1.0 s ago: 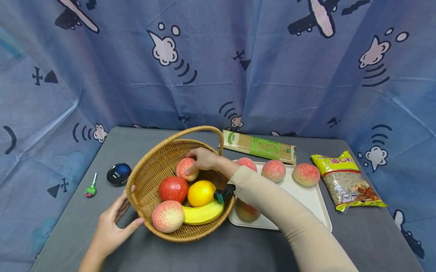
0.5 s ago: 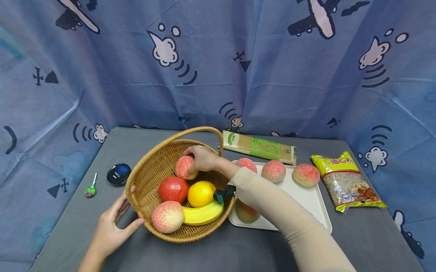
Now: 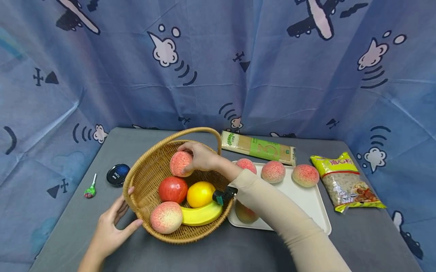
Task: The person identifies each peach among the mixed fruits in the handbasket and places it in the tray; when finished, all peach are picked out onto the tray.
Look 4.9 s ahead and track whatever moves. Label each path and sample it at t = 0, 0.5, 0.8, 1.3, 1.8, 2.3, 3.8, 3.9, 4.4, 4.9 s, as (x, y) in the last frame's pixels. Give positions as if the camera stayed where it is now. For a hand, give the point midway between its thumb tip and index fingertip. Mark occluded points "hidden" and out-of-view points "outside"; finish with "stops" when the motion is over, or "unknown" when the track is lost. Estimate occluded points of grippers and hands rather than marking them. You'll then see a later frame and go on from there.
red speckled peach: (182, 164) (184, 159) (187, 162) (195, 171) (231, 176) (271, 185) (279, 205) stops
right hand: (188, 162) (191, 155) (193, 159) (202, 169) (239, 175) (279, 184) (285, 202) (285, 203) (293, 198) (280, 189)

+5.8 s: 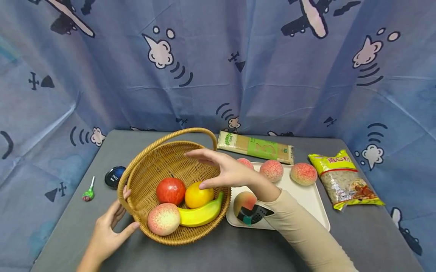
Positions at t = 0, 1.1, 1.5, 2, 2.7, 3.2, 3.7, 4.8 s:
pale pink-yellow peach: (163, 219) (163, 219) (164, 219) (163, 217) (181, 190) (234, 176) (290, 184) (312, 206)
right hand: (200, 170) (166, 212) (166, 216) (168, 217) (189, 186) (244, 175) (301, 184) (321, 204)

